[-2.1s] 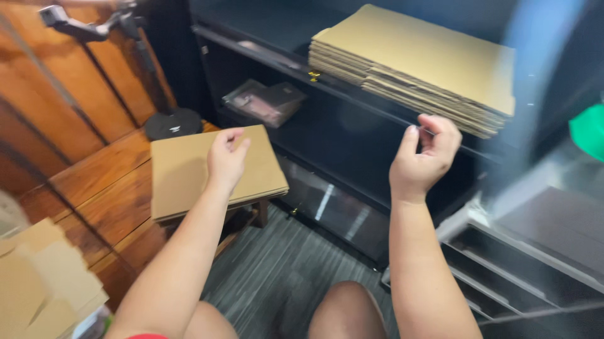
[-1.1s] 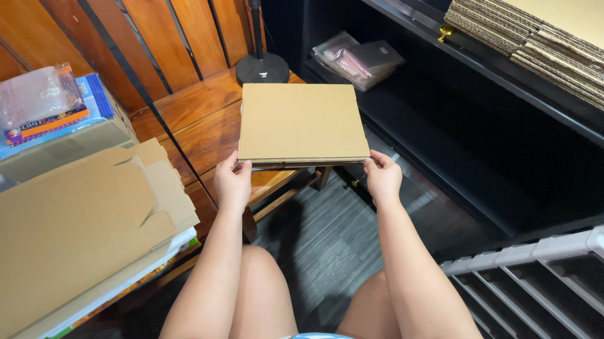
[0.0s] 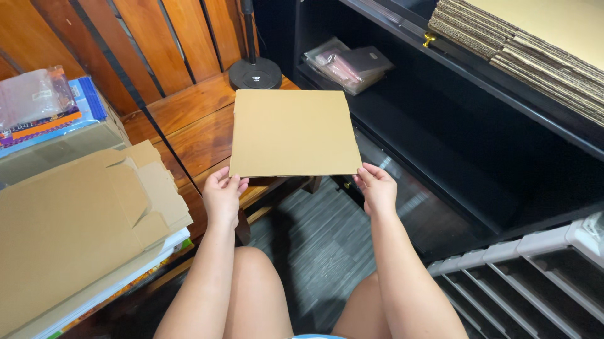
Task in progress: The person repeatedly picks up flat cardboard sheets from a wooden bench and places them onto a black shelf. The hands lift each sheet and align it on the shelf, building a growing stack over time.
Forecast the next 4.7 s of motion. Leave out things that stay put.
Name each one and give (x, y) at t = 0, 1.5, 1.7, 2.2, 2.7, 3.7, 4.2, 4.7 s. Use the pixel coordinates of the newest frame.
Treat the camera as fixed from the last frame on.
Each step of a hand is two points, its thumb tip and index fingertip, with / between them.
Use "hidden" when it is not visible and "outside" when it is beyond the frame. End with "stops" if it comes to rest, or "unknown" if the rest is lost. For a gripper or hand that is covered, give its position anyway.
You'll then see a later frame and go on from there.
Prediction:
flat brown cardboard sheet: (294, 135) outside outside outside outside outside outside outside
left hand: (236, 175)/(226, 169) outside outside outside (507, 0)/outside (488, 17)/(488, 10) (493, 18)/(493, 8) (490, 30)/(496, 3)
right hand: (359, 167)/(364, 164) outside outside outside outside outside outside outside

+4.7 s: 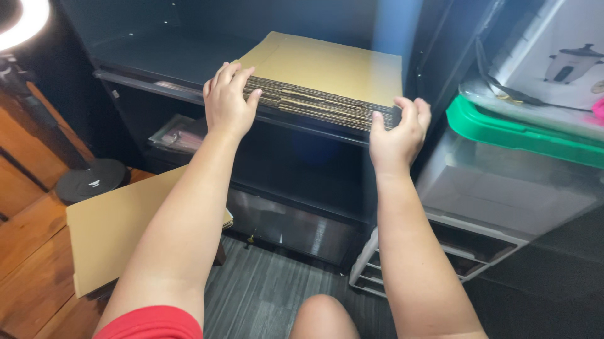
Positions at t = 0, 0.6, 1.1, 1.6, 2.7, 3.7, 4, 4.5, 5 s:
flat brown cardboard sheet: (325, 68) (295, 78) (295, 78) (295, 78) (295, 78) (295, 78) (295, 78) hidden hidden
flat brown cardboard sheet: (121, 222) (121, 222) (113, 234) (112, 238) (131, 246) (102, 142) (215, 51) (325, 47) (328, 66)
left hand: (259, 90)/(252, 72) (83, 251)/(69, 245) (101, 299)/(62, 293) (93, 302)/(65, 297) (79, 323)/(59, 316) (7, 220)/outside (124, 94)/(82, 76) (250, 61)/(237, 54) (265, 70)/(259, 64)
right hand: (378, 116)/(397, 102) (250, 178)/(250, 174) (219, 238)/(224, 217) (220, 240)/(225, 221) (227, 243)/(231, 232) (241, 151)/(252, 130) (329, 88)/(341, 75) (388, 94)/(400, 87) (390, 97)/(401, 93)

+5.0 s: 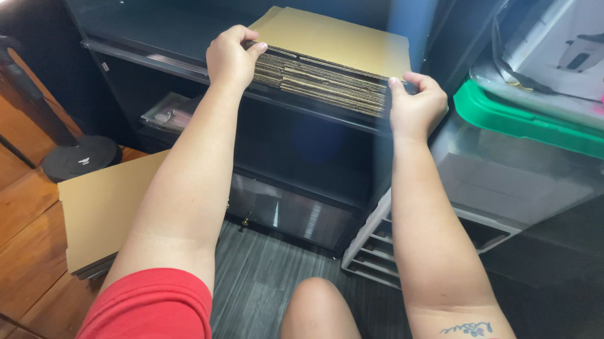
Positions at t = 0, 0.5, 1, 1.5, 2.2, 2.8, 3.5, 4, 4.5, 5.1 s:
flat brown cardboard sheet: (330, 43) (328, 45) (328, 45) (329, 46) (313, 48) stops
flat brown cardboard sheet: (109, 205) (109, 205) (109, 205) (109, 205) (109, 205) (109, 205) (73, 229) (61, 241) (78, 255) (86, 254)
left hand: (263, 44)/(257, 37) (263, 55)/(257, 47) (255, 51)/(258, 45) (255, 51)/(258, 47) (209, 108)/(201, 94) (90, 277)/(52, 273) (100, 274)/(58, 271) (88, 293)/(56, 288) (78, 317)/(64, 310) (78, 303)/(63, 295)
right hand: (394, 79)/(406, 75) (390, 86)/(401, 82) (393, 90)/(404, 83) (394, 90)/(402, 84) (354, 103)/(361, 95) (220, 221)/(222, 196) (212, 225)/(215, 202) (221, 228)/(223, 210) (234, 229)/(238, 218) (232, 225)/(237, 212)

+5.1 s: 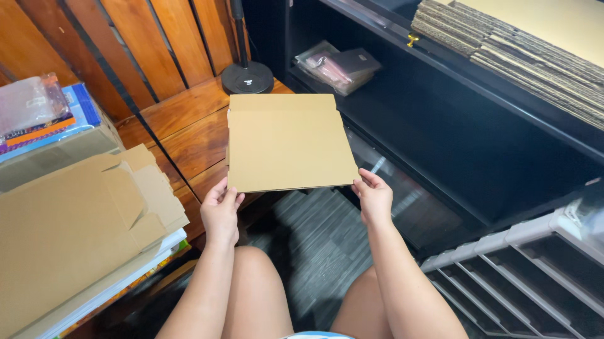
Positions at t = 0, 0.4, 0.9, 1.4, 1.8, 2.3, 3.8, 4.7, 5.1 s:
flat brown cardboard sheet: (290, 149) (300, 130) outside outside outside outside outside (494, 25) (494, 25)
left hand: (234, 187)/(226, 177) (227, 161)/(216, 154) (272, 49)/(246, 22) outside outside (481, 1)/outside (470, 16)/(479, 0) (442, 21)/outside (296, 132)/(290, 122)
right hand: (353, 179)/(360, 170) (371, 150)/(376, 140) (507, 51)/(537, 27) outside outside outside outside outside (411, 124)/(413, 117)

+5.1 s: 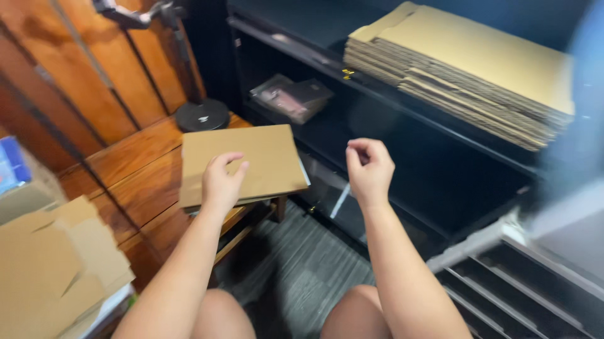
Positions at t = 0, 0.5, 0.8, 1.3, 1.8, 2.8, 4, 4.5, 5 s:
flat brown cardboard sheet: (243, 164) (241, 162) (240, 163) (241, 173) (245, 176) (237, 166) (477, 35) (469, 45) (465, 48)
left hand: (245, 164)/(239, 155) (198, 212)/(181, 202) (195, 211)/(179, 201) (189, 229)/(174, 223) (184, 229)/(169, 220) (176, 213)/(146, 198) (404, 26)/(399, 16) (404, 37)/(404, 29) (404, 43)/(403, 34)
right hand: (351, 149)/(351, 143) (299, 201)/(303, 185) (297, 203)/(304, 185) (310, 207)/(310, 200) (310, 210)/(314, 201) (304, 194)/(315, 182) (570, 87)/(590, 89) (556, 93)/(571, 96) (547, 102)/(565, 102)

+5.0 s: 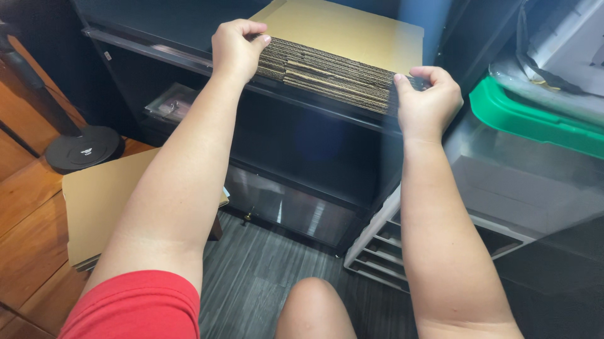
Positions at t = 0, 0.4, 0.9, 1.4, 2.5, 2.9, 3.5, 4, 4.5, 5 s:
flat brown cardboard sheet: (342, 35) (342, 35) (343, 35) (330, 28) stops
left hand: (268, 36)/(266, 28) (267, 39)/(266, 31) (264, 56)/(267, 30) (206, 88)/(205, 67) (98, 262)/(74, 254) (98, 257)/(76, 251) (101, 258)/(78, 252) (99, 258)/(76, 252) (99, 256)/(77, 250) (92, 267)/(75, 263)
right hand: (398, 75)/(411, 73) (399, 78)/(411, 75) (397, 82)/(410, 74) (342, 94)/(348, 83) (208, 213)/(211, 197) (209, 212)/(213, 200) (206, 218)/(212, 200) (203, 224)/(212, 201) (201, 222)/(212, 200) (223, 205)/(225, 196)

